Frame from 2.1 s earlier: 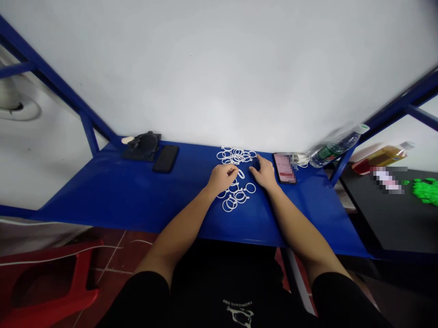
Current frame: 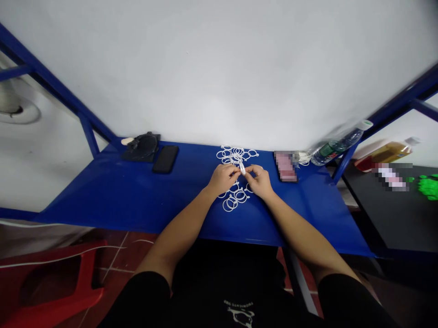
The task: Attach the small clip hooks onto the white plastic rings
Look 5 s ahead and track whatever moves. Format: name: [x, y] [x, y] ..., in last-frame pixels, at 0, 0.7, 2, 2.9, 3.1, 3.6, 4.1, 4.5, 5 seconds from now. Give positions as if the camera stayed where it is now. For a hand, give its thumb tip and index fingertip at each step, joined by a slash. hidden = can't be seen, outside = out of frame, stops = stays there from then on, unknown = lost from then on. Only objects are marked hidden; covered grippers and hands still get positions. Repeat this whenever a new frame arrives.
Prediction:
white plastic ring: hidden [229, 166] [239, 170] [239, 178] [239, 178] hidden hidden hidden hidden
white plastic ring: hidden hidden hidden [230, 165] [230, 166] [225, 167] [233, 169] [239, 173] [240, 174]
left hand: [239, 171]/[239, 174] [228, 168]/[231, 167] [239, 172]/[240, 168] [232, 166]/[234, 166] [229, 169]/[228, 168] [225, 170]/[225, 167] [232, 167]/[235, 168] [237, 171]/[240, 171] [241, 171]/[241, 173]
right hand: [243, 171]/[242, 173] [243, 179]/[240, 178] [243, 172]/[239, 171] [249, 167]/[248, 162] [243, 171]/[241, 166] [237, 179]/[236, 173] [240, 174]/[237, 170] [243, 172]/[239, 171] [243, 173]/[241, 174]

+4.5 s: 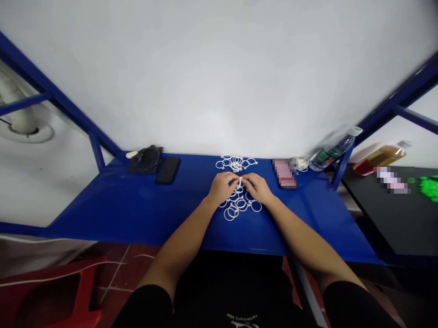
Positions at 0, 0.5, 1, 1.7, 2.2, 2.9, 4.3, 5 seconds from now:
white plastic ring: hidden hidden [251, 161] [251, 161] [252, 161] [237, 172] [238, 179] [240, 181]
right hand: [243, 180]/[238, 180] [243, 181]/[240, 182] [243, 181]/[240, 184] [241, 180]/[238, 182] [256, 165]/[253, 158] [241, 178]/[240, 178] [244, 181]/[240, 176] [244, 181]/[241, 179]

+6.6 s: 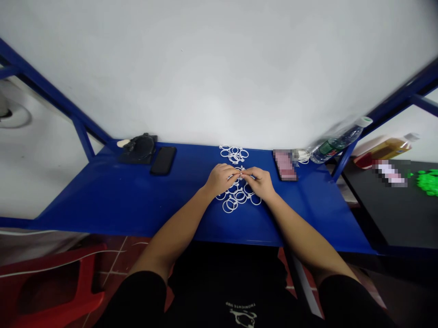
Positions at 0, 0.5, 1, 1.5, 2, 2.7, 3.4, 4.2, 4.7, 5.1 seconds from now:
white plastic ring: hidden [232, 160] [237, 168] [237, 173] [237, 175] [240, 175] hidden hidden hidden hidden
white plastic ring: hidden hidden hidden [246, 153] [246, 153] [246, 153] [246, 153] [246, 153] [247, 153] [248, 166]
left hand: [240, 173]/[240, 174] [233, 168]/[234, 162] [236, 173]/[237, 167] [236, 174]/[237, 170] [230, 171]/[233, 169] [240, 172]/[239, 173] [239, 171]/[238, 171] [237, 173]/[238, 173] stops
right hand: [241, 175]/[239, 174] [242, 174]/[242, 174] [243, 170]/[242, 165] [237, 176]/[236, 169] [237, 175]/[235, 170] [242, 172]/[238, 172] [244, 170]/[240, 168] [244, 167]/[243, 162] [245, 166]/[242, 161] [248, 166]/[246, 161]

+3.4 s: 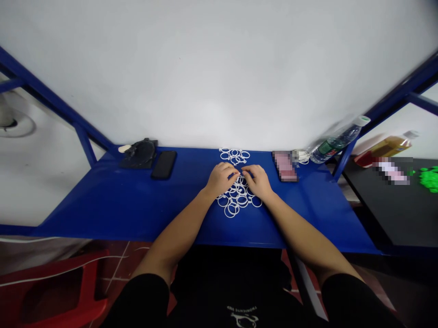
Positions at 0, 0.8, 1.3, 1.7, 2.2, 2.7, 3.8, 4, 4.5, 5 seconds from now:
white plastic ring: [246, 155] [246, 155] [246, 156] [247, 168] [249, 171] [252, 170] [249, 174] [241, 178] hidden hidden
white plastic ring: hidden hidden hidden hidden hidden hidden hidden hidden [228, 167] [239, 173]
left hand: [239, 173]/[238, 174] [237, 176]/[238, 176] [240, 177]/[239, 177] [239, 177]/[238, 177] [239, 176]/[239, 173] [238, 175]/[240, 169] [242, 174]/[242, 167] [240, 173]/[241, 166] [229, 169]/[232, 167] [240, 172]/[241, 167]
right hand: [244, 172]/[240, 171] [244, 169]/[243, 164] [245, 168]/[242, 163] [248, 168]/[245, 163] [249, 170]/[246, 167] [249, 166]/[247, 166] [247, 171]/[245, 170] [244, 173]/[243, 174] [243, 175]/[242, 177] [243, 175]/[239, 169]

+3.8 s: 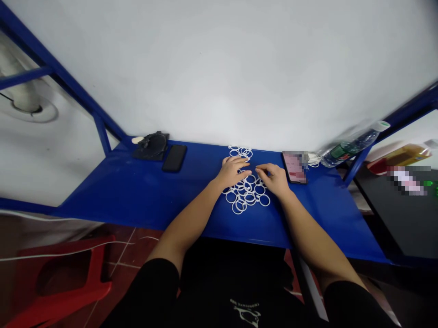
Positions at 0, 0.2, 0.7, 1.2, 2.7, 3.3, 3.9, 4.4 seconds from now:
white plastic ring: [259, 172] [251, 176] hidden hidden hidden hidden hidden hidden
white plastic ring: hidden hidden [236, 165] [248, 171] hidden hidden hidden hidden
white plastic ring: hidden hidden hidden [247, 160] [253, 166] [245, 166] [245, 172] [249, 176]
left hand: [251, 172]/[251, 165] [249, 171]/[249, 164] [238, 167]/[240, 164] [250, 170]/[251, 165] [249, 174]/[247, 174] [244, 166]/[244, 170] [244, 170]/[250, 163] [251, 176]/[254, 170]
right hand: [256, 169]/[255, 169] [253, 171]/[252, 172] [252, 173]/[251, 175] [252, 173]/[249, 167] [252, 175]/[245, 173] [246, 180]/[238, 177] [249, 176]/[248, 174] [252, 174]/[253, 176]

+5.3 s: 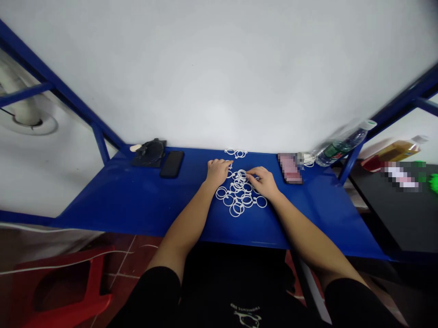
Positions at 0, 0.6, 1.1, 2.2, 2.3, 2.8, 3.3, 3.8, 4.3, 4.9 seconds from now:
white plastic ring: [229, 165] [244, 172] [247, 173] hidden hidden hidden hidden hidden hidden hidden
white plastic ring: hidden hidden hidden hidden [249, 165] [260, 169] [248, 175] [247, 176] [247, 176] hidden
white plastic ring: hidden hidden hidden [234, 157] [240, 160] [249, 163] stops
left hand: [228, 166]/[233, 162] [242, 170]/[245, 169] [245, 172]/[247, 173] [240, 173]/[240, 170] [241, 174]/[241, 170] [243, 177]/[244, 173] [247, 177]/[244, 175] [246, 176]/[246, 178] stops
right hand: [246, 175]/[245, 175] [247, 174]/[245, 171] [248, 174]/[246, 175] [238, 161]/[238, 158] [243, 164]/[243, 161] [261, 168]/[255, 161] [250, 175]/[245, 171] [249, 177]/[245, 177] [260, 167]/[257, 166] [259, 174]/[260, 175]

